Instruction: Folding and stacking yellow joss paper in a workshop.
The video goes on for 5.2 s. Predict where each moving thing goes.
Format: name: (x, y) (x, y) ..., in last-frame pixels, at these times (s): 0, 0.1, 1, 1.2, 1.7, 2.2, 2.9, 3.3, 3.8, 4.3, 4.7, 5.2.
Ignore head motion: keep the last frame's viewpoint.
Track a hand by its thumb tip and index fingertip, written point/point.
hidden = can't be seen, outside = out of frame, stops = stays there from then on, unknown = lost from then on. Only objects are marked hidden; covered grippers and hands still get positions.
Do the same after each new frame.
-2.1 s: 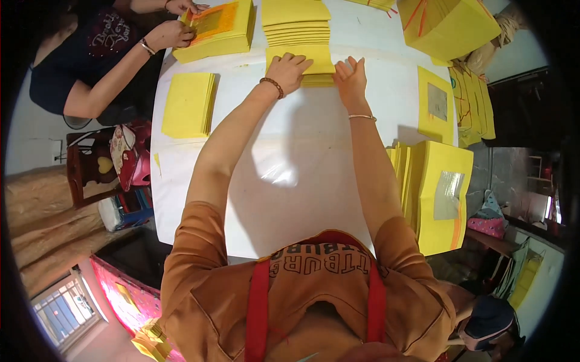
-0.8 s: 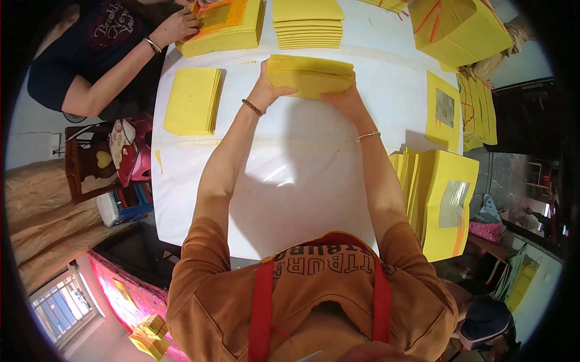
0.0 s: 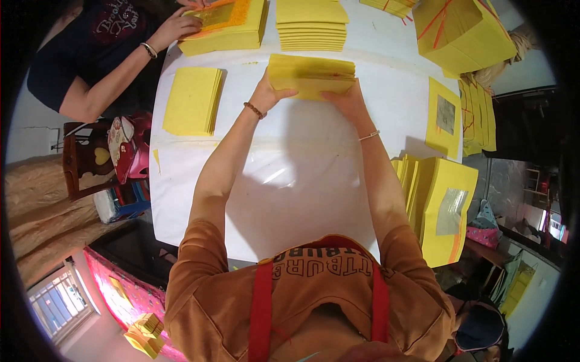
stack of folded yellow joss paper: (311, 77) (310, 70) (316, 66) (315, 68) (311, 66) (318, 68) stops
left hand: (296, 92)/(287, 68) (291, 76)/(284, 65) (312, 69)/(313, 54) (312, 75)/(313, 61) (311, 91)/(303, 57) (317, 91)/(313, 61) (314, 85)/(310, 59) (311, 85)/(316, 55) (347, 80)/(346, 56) (420, 256)/(437, 246) (433, 248)/(433, 236) (434, 237)/(427, 231)
right hand: (322, 94)/(334, 70) (322, 88)/(330, 71) (332, 68)/(335, 57) (331, 68)/(335, 61) (317, 74)/(319, 57) (313, 82)/(318, 60) (324, 69)/(329, 54) (480, 104)/(471, 69) (485, 200)/(480, 187) (459, 215)/(450, 212) (468, 209)/(447, 211) (471, 209)/(447, 212)

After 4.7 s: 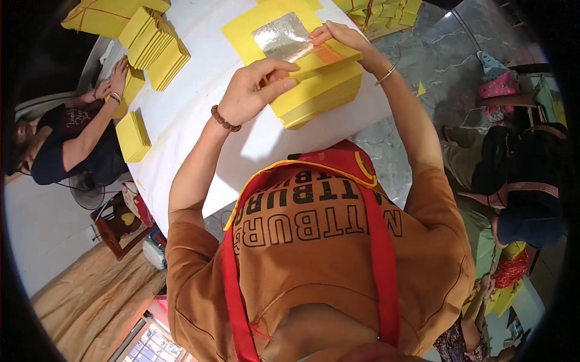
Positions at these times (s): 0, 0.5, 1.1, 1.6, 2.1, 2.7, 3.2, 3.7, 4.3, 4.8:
yellow joss paper sheets with silver foil: (288, 45) (287, 45) (287, 47) (286, 46) (284, 41) (281, 40) (277, 30) (277, 32) (272, 10) (185, 83)
left hand: (292, 85)/(291, 76) (278, 76)/(277, 79) (276, 77)/(278, 84) (275, 76)/(280, 84) (274, 85)/(271, 55) (262, 72)/(264, 63) (251, 52)/(254, 58) (252, 50)/(238, 45) (269, 30)/(267, 23) (173, 101)/(180, 96)
right hand: (330, 23)/(317, 47) (332, 20)/(313, 48) (340, 25)/(314, 33) (340, 23)/(312, 31) (329, 45)/(317, 41) (330, 47)/(319, 39) (313, 27)/(310, 14) (312, 29)/(305, 20) outside (231, 136)/(225, 135)

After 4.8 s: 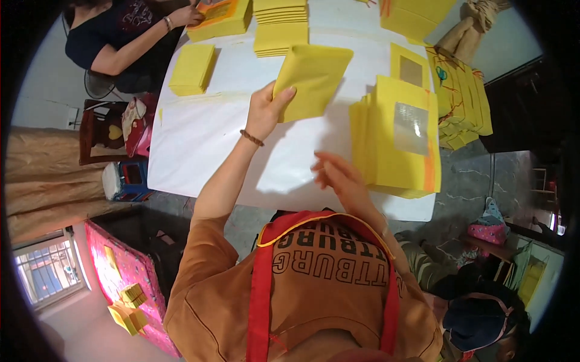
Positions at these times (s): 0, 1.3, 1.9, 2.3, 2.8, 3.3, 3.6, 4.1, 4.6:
yellow joss paper sheets with silver foil: (311, 82) (276, 134) (273, 134) (273, 129) (275, 123) (276, 132) (281, 75) (285, 34) (286, 35)
left hand: (292, 88)/(295, 88) (266, 147)/(261, 130) (294, 152)/(290, 130) (284, 151)/(285, 130) (274, 130)/(264, 113) (273, 155)/(280, 136) (263, 89)/(273, 75) (273, 49)/(288, 37) (286, 54)/(291, 41)
right hand: (327, 167)/(314, 158) (297, 144)/(308, 128) (299, 140)/(310, 126) (273, 140)/(278, 122) (271, 145)/(274, 121) (307, 120)/(315, 105) (318, 133)/(324, 122) (308, 136)/(314, 126) (307, 137)/(312, 128)

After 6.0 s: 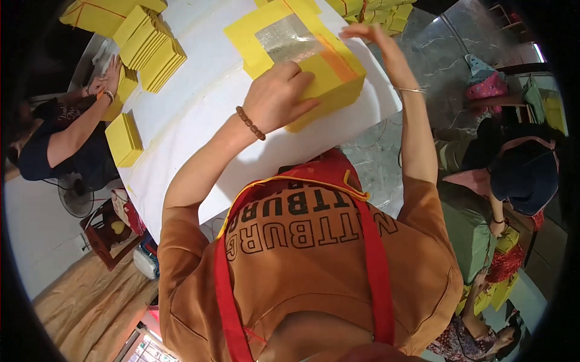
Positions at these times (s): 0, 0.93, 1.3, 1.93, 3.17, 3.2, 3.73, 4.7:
left hand: (313, 100)/(310, 80) (297, 72)/(296, 80) (297, 71)/(296, 79) (297, 72)/(298, 81) (306, 81)/(314, 75) (305, 80)/(313, 74) (309, 84)/(318, 77) (300, 77)/(299, 81)
right hand: (379, 25)/(348, 30) (357, 50)/(333, 47) (361, 47)/(335, 46) (361, 50)/(337, 47) (361, 48)/(335, 46) (359, 49)/(335, 46) (347, 66)/(333, 46) (347, 67)/(333, 47)

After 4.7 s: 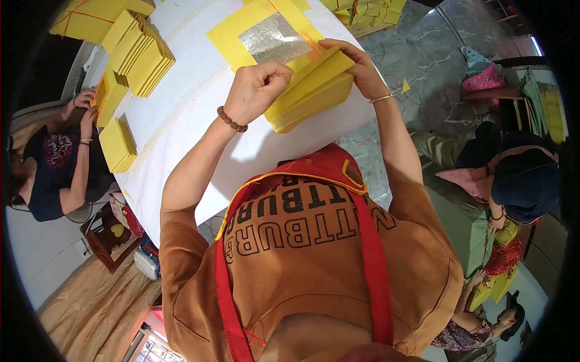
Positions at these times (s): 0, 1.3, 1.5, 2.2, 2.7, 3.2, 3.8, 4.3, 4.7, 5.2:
yellow joss paper sheets with silver foil: (279, 48) (279, 47) (278, 47) (284, 47) (284, 50) (273, 49) (222, 46) (172, 140) (219, 154) (217, 139)
left hand: (286, 78)/(286, 82) (309, 101)/(311, 76) (309, 101)/(310, 75) (293, 86)/(299, 78) (288, 85)/(297, 58) (247, 73)/(253, 59) (209, 60)/(205, 42) (159, 163)/(155, 148) (214, 177)/(214, 168) (205, 160)/(205, 158)
right hand: (337, 65)/(322, 45) (338, 52)/(322, 45) (338, 52)/(322, 45) (317, 58)/(309, 46) (316, 52)/(310, 44) (316, 49)/(317, 50) (263, 15)/(249, 11) (181, 145)/(178, 138) (249, 157)/(241, 155) (238, 143)/(247, 139)

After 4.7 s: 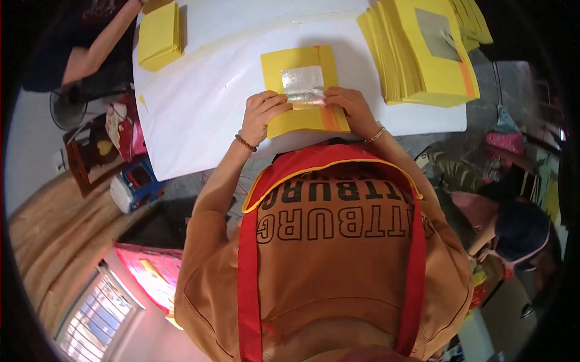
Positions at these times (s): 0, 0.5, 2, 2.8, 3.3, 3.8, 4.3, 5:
yellow joss paper sheets with silver foil: (303, 92) (305, 76) (304, 78) (304, 81) (303, 77) (303, 77) (302, 68) outside
left hand: (282, 115)/(288, 105) (282, 92)/(279, 90) (277, 85)/(263, 72) (321, 90)/(320, 68) (286, 73)/(285, 60) (313, 107)/(305, 73) (291, 86)/(302, 70) outside
right hand: (334, 110)/(329, 105) (329, 92)/(338, 92) (329, 89)/(329, 78) (331, 91)/(331, 78) (292, 99)/(294, 71) (315, 83)/(315, 57) (349, 69)/(351, 55) (337, 67)/(335, 58)

